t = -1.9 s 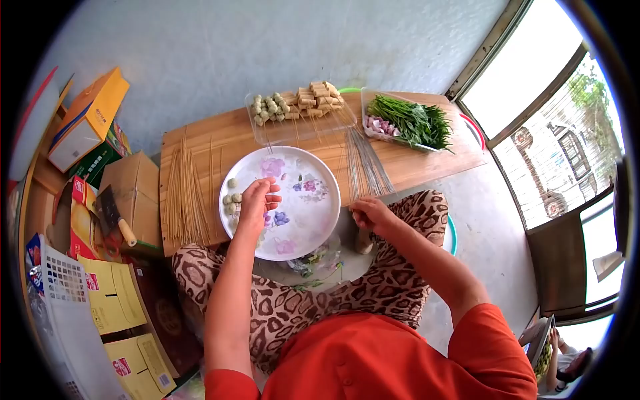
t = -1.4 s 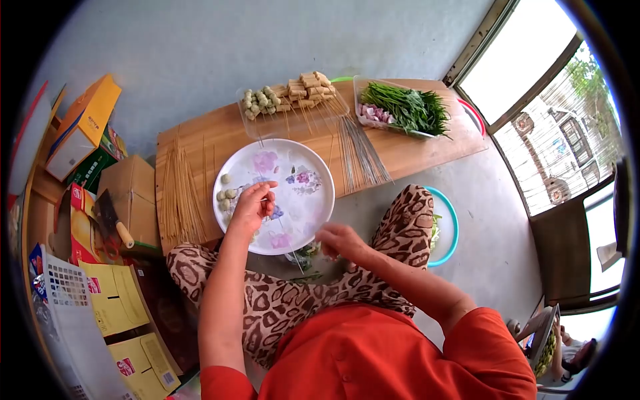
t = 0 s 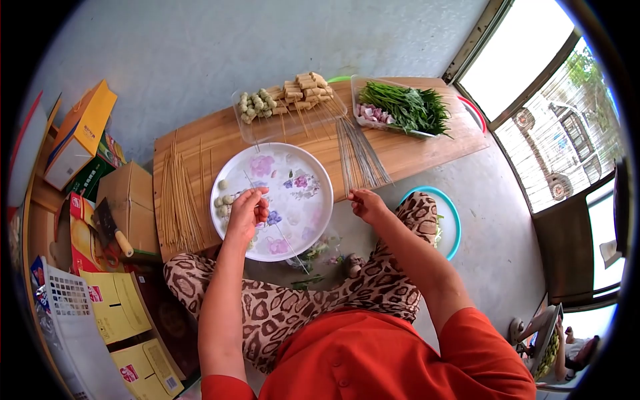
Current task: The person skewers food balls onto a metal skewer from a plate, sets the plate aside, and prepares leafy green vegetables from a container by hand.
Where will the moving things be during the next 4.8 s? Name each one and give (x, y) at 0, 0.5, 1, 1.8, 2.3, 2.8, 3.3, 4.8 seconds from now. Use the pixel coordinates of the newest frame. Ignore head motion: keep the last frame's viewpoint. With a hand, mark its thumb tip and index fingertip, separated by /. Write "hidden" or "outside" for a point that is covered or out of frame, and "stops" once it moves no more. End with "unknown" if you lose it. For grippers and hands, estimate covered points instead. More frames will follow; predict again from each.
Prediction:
thin metal skewer: (276, 223) (278, 225) (304, 234) (313, 228) (306, 231) (303, 209) (296, 212) (286, 222)
pale green food ball: hidden hidden hidden hidden hidden (229, 205) (243, 181) (233, 177)
left hand: (259, 192)/(265, 192) (260, 193)/(267, 193) (285, 205)/(292, 205) (228, 192)/(228, 186) (236, 210)/(237, 207) (240, 213)/(243, 210) (238, 178)/(244, 176) (225, 176)/(228, 173)
right hand: (354, 189)/(351, 190) (366, 187)/(362, 186) (305, 231)/(303, 230) (312, 226)/(306, 231) (304, 230)/(300, 235) (296, 207)/(292, 215) (292, 203)/(284, 209) (282, 217)/(274, 223)

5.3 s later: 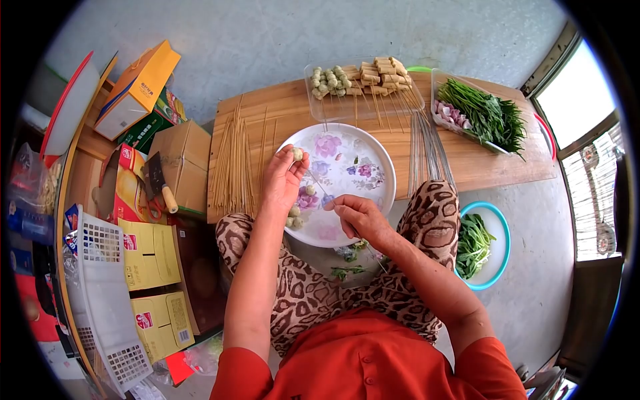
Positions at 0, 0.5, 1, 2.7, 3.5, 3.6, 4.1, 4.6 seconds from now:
thin metal skewer: (342, 214) (342, 210) (355, 206) (344, 214) (351, 211) (352, 212) (360, 214) (357, 219)
pale green food ball: (297, 154) (311, 158) (336, 165) (325, 187) (329, 176) (330, 177) (343, 182) (338, 191)
pale green food ball: hidden hidden hidden (301, 157) (324, 166) (324, 166) (338, 173) (332, 181)
left hand: (288, 153)/(292, 148) (303, 156)/(304, 149) (318, 187)/(315, 173) (295, 156)/(302, 153) (315, 165)/(324, 161) (316, 167)/(325, 162) (299, 192)/(292, 186) (302, 193)/(300, 188)
right hand: (338, 208)/(329, 212) (336, 202)/(328, 204) (348, 189)/(340, 191) (343, 209)/(335, 212) (343, 198)/(336, 202) (343, 198)/(336, 202) (349, 193)/(343, 198) (345, 202)/(339, 207)

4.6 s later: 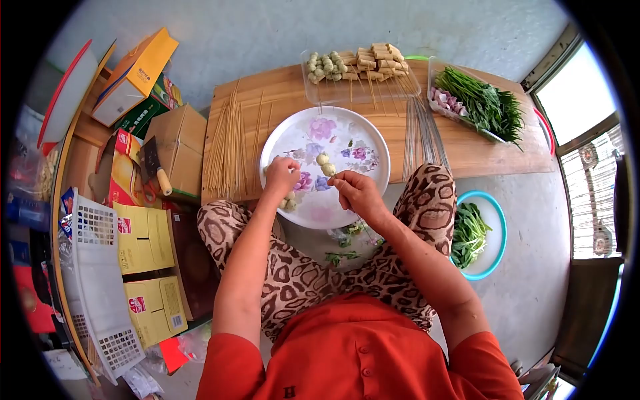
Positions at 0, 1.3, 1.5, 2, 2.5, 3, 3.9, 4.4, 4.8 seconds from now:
thin metal skewer: (348, 199) (336, 201) (338, 199) (344, 195) (337, 200) (333, 203) (335, 200) (331, 193) (327, 191)
pale green food ball: (329, 170) (318, 179) (318, 174) (326, 170) (319, 178) (314, 181) (317, 178) (313, 171) (310, 168)
pale green food ball: (323, 160) (310, 171) (312, 165) (321, 160) (312, 169) (308, 171) (312, 169) (306, 161) (302, 157)
pale green food ball: (292, 168) (296, 147) (306, 153) (317, 150) (306, 159) (300, 163) (305, 157) (300, 151) (296, 146)
left hand: (295, 175)/(292, 170) (289, 146)/(288, 139) (299, 151)/(298, 141) (286, 168)/(282, 158) (278, 141)/(284, 141) (278, 141)/(282, 139) (291, 145)/(292, 140) (285, 134)/(298, 129) (282, 129)/(297, 125)
right hand: (336, 181)/(330, 187) (328, 192)/(323, 195) (328, 188)/(324, 192) (335, 180)/(329, 185) (330, 189)/(325, 194) (326, 193)/(319, 196) (327, 190)/(323, 193) (323, 185)/(318, 186) (326, 189)/(320, 193)

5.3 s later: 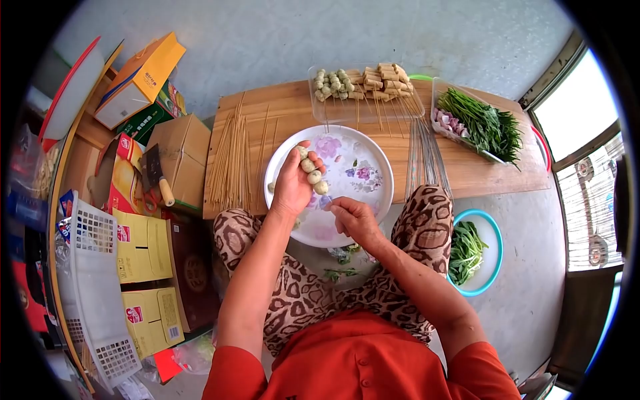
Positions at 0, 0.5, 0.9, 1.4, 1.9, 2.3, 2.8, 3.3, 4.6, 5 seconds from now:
thin metal skewer: (336, 209) (336, 209) (336, 209) (319, 207) (321, 152) (332, 93) (333, 95) hidden hidden hidden
thin metal skewer: hidden hidden hidden hidden hidden hidden hidden (424, 166) (336, 227) (348, 219)
pale green food ball: (321, 187) (322, 186) (324, 188) (294, 179) (298, 124) (320, 77) (324, 82) hidden hidden hidden
pale green food ball: (314, 177) (315, 176) (318, 177) (285, 171) (292, 116) (317, 70) (320, 77) hidden hidden hidden
pale green food ball: (308, 165) (308, 164) (311, 166) (278, 161) (285, 108) (313, 65) (316, 72) hidden hidden hidden
pale green food ball: (302, 153) (302, 152) (306, 154) (273, 153) (277, 101) (310, 59) (313, 67) hidden hidden hidden
left hand: (295, 148)/(309, 144) (297, 148)/(311, 144) (301, 150)/(315, 146) (263, 149)/(275, 142) (263, 146)/(273, 144) (265, 144)/(275, 138) (267, 142)/(278, 137) (295, 153)/(305, 149) (316, 170)/(323, 172) (322, 169)/(333, 174)
right hand: (333, 207)/(328, 212) (332, 206)/(327, 211) (332, 205)/(327, 209) (339, 225)/(335, 223) (338, 171)/(332, 176) (337, 97)/(336, 102) (338, 103)/(341, 110) (419, 184)/(422, 189) (347, 260)/(351, 263) (344, 215)/(339, 215)

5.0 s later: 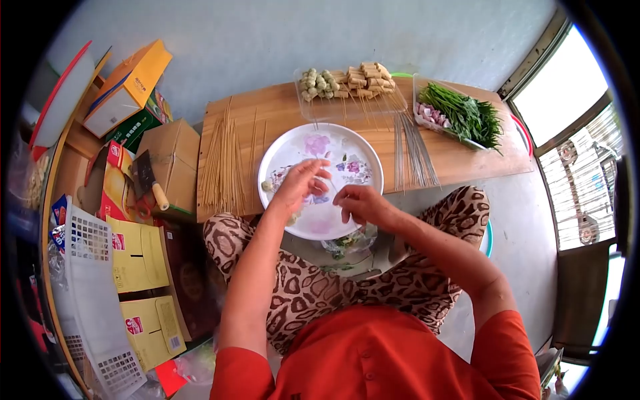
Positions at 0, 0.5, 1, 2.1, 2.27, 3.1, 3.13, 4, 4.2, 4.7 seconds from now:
thin metal skewer: (345, 207) (346, 194) (348, 192) (340, 201) (340, 200) (345, 198) (346, 200) (352, 200) (352, 197) (342, 204)
pale green food ball: (267, 185) (284, 170) (302, 155) (300, 151) (301, 150) (318, 154) (321, 156) (337, 165) (337, 166) (328, 179)
pale green food ball: hidden hidden hidden hidden hidden hidden hidden hidden (301, 187) (295, 157)
left hand: (317, 161)/(327, 165) (279, 187)/(276, 181) (291, 151)/(295, 151) (290, 149)/(293, 147) (290, 149)/(294, 147) (306, 153)/(307, 146) (309, 154)/(310, 148) (295, 201)/(287, 200) (306, 189)/(304, 190) (289, 154)/(290, 150)
right hand: (341, 203)/(336, 205) (344, 190)/(340, 193) (348, 194)/(343, 198) (339, 199)/(332, 203) (339, 199)/(332, 202) (339, 190)/(332, 194) (339, 189)/(332, 192) (345, 187)/(339, 190) (345, 188)/(340, 192) (341, 199)/(335, 204)

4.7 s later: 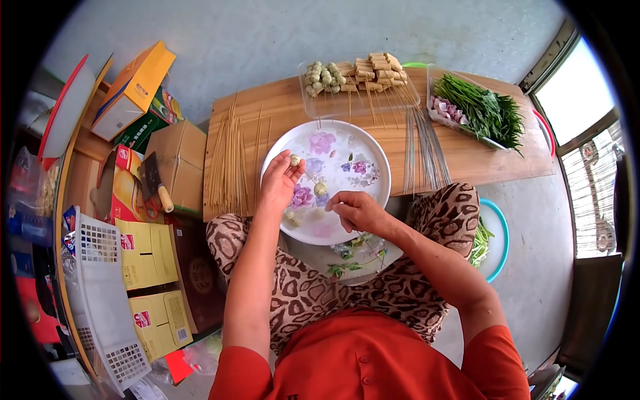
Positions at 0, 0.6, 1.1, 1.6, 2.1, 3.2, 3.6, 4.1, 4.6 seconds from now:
thin metal skewer: (338, 213) (338, 212) (339, 211) (340, 206) (339, 205) (350, 200) (340, 215) stops
pale green food ball: (320, 189) (320, 186) (320, 184) (321, 176) (319, 171) (338, 176) (324, 195) stops
pale green food ball: (294, 160) (298, 160) (306, 163) (316, 165) (314, 161) (333, 165) (316, 186) stops
pale green food ball: hidden hidden hidden hidden hidden (309, 180) (290, 159) stops
left hand: (287, 157)/(289, 152) (290, 158)/(292, 152) (300, 161)/(300, 152) (310, 161)/(312, 150) (308, 154)/(322, 152) (324, 188)/(322, 188) (282, 156)/(288, 155) (285, 156)/(291, 155) (286, 154)/(290, 155)

